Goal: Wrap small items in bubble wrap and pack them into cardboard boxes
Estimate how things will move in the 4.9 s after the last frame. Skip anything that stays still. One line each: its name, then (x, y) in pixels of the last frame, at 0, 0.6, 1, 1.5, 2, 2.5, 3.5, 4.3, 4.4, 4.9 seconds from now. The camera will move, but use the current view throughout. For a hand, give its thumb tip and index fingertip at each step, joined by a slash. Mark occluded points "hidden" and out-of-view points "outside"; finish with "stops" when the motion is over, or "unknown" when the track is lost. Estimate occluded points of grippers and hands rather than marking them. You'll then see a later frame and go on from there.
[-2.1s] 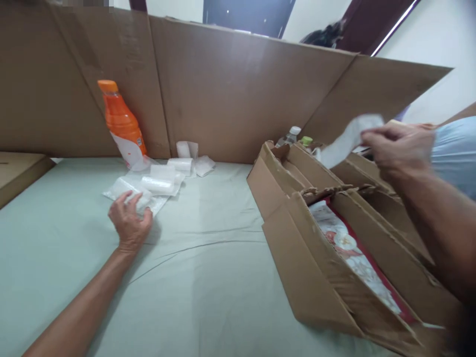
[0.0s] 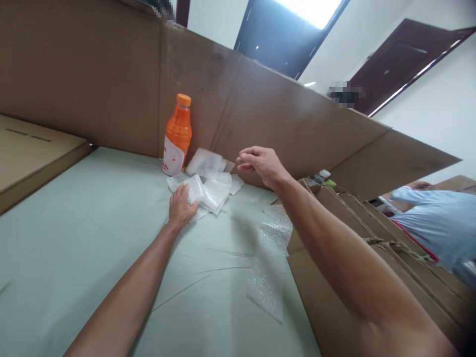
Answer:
long bubble wrap strip: (271, 260) (271, 259) (267, 265) (213, 182) (208, 171) (213, 165) stops
small folded bubble wrap piece: (206, 163) (195, 158) stops
pile of bubble wrap pieces: (205, 191) (204, 193) (205, 193) (190, 189) (196, 193) (204, 182) (204, 189) stops
left hand: (194, 202)/(189, 185) (193, 201)/(188, 185) (192, 198)/(186, 183) (182, 189)/(180, 179) (180, 185)/(180, 179) (183, 186)/(181, 181) (189, 196)/(192, 198) (189, 199)/(192, 200) stops
right hand: (238, 157)/(241, 156) (282, 265)/(278, 258) (275, 240)/(271, 237) (227, 155)/(226, 150) (190, 203)/(189, 190) (197, 188)/(196, 176) (213, 241)/(208, 233) stops

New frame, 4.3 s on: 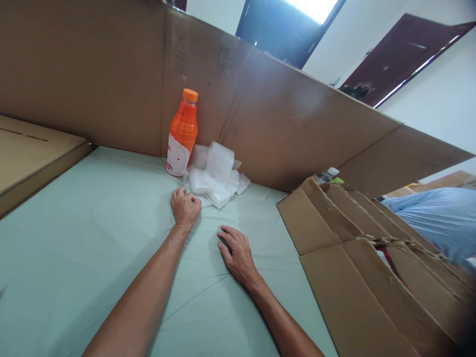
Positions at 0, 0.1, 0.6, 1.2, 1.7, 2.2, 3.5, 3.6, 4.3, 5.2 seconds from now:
cardboard box with white and blue snack packets: (364, 297) (364, 297) (364, 297) (364, 297) (364, 297) (364, 297) (364, 297) (364, 297) (364, 297) (368, 318)
left hand: (194, 200)/(197, 201) (194, 200)/(197, 201) (194, 201)/(196, 203) (192, 199)/(184, 187) (220, 268)/(215, 249) outside/(272, 349) outside outside outside outside
right hand: (221, 243)/(216, 235) (221, 243)/(216, 235) (220, 245)/(215, 236) (239, 230)/(242, 217) (243, 261)/(247, 243) (265, 333)/(260, 301) outside/(308, 355) outside outside outside

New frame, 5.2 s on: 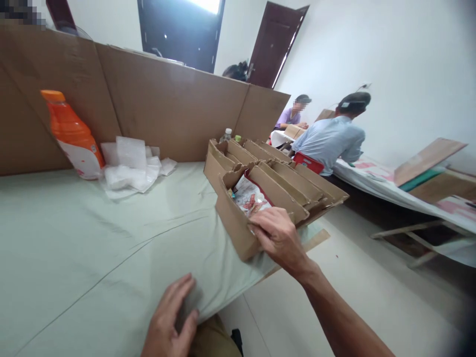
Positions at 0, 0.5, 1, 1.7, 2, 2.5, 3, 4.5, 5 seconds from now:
long bubble wrap strip: (132, 154) (132, 154) (132, 154) (132, 154) (132, 154) (132, 154) (132, 154) (166, 245) (163, 250)
cardboard box with white and blue snack packets: (251, 210) (233, 253) (204, 215) (93, 206) (67, 207) (59, 207) (61, 205) (54, 204) (54, 204)
left hand: (190, 308)/(195, 284) (165, 280)/(153, 250) (154, 252)/(148, 231) (65, 242)/(48, 240) (53, 248)/(37, 246) (45, 244)/(27, 245) (41, 247)/(28, 248) (138, 278)/(137, 254) (138, 306)/(147, 278)
right hand: (254, 224)/(250, 229) (300, 284)/(293, 263) unknown

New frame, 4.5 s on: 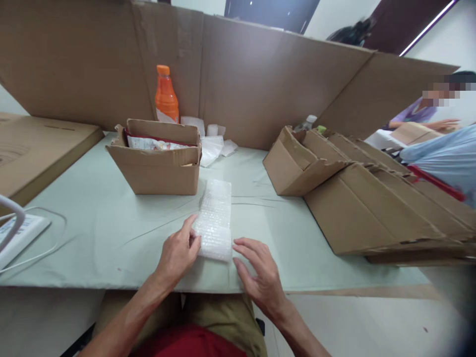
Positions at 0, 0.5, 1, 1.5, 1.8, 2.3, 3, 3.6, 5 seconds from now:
long bubble wrap strip: (214, 220) (212, 223) (210, 224) (203, 234) (202, 245) (194, 236) (194, 242) (199, 247) hidden
cardboard box with white and blue snack packets: (158, 159) (158, 159) (158, 159) (158, 159) (158, 159) (158, 159) (158, 159) (158, 159) (167, 195)
left hand: (196, 236)/(197, 217) (196, 257)/(205, 239) (200, 253)/(204, 235) (194, 252)/(199, 235) (188, 257)/(195, 239) (184, 248)/(170, 224) (185, 239)/(181, 220) (203, 248)/(200, 239) (134, 225)/(146, 222)
right hand: (238, 255)/(232, 245) (221, 257)/(212, 252) (221, 262)/(212, 254) (218, 267)/(210, 255) (221, 264)/(215, 251) (209, 253)/(203, 243) (256, 248)/(250, 227) (205, 258)/(206, 241) unknown

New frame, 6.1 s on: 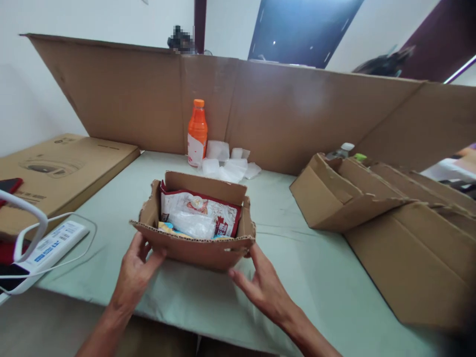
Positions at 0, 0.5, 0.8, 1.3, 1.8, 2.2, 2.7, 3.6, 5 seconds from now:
long bubble wrap strip: (192, 224) (243, 224) (242, 217) (178, 169) hidden hidden hidden hidden hidden
cardboard box with white and blue snack packets: (197, 224) (253, 221) (254, 215) (176, 171) (94, 140) (100, 130) (107, 133) (124, 137) (124, 137)
cardboard box with red snack packets: (342, 195) (342, 195) (342, 195) (342, 195) (342, 195) (342, 195) (342, 195) (339, 198) (203, 198)
left hand: (167, 241)/(158, 222) (211, 260)/(193, 214) (222, 252)/(204, 199) (164, 203)/(136, 173) (103, 160)/(58, 143) (110, 150)/(73, 139) unknown
right hand: (237, 264)/(237, 239) (274, 251)/(276, 237) (267, 245)/(271, 238) (207, 191)/(214, 175) (183, 211)/(179, 201) (183, 209)/(179, 202) (182, 210)/(177, 205) (328, 191)/(340, 177) (249, 218)/(234, 214)

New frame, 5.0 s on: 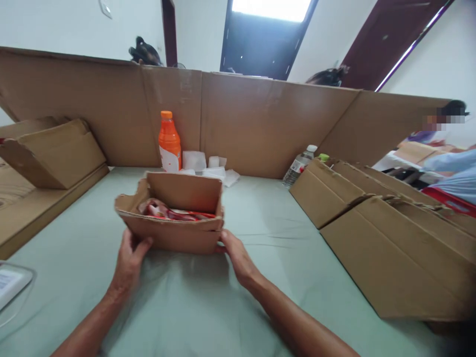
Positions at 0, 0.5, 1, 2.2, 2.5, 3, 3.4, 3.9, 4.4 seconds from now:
cardboard box with red snack packets: (175, 214) (144, 207) hidden (142, 212) stops
bubble wrap strip: hidden hidden (236, 208) (236, 265) (236, 278) (233, 274) (236, 273) (231, 266) (233, 273)
left hand: (151, 234)/(146, 222) (127, 232)/(121, 224) unknown
right hand: (223, 231)/(209, 228) (193, 192)/(187, 188) (246, 211)/(246, 205) (249, 264)/(240, 248) (247, 267)/(239, 251) (247, 270)/(238, 252) (258, 274)/(251, 255) (247, 314)/(232, 305) (250, 322)/(241, 304)

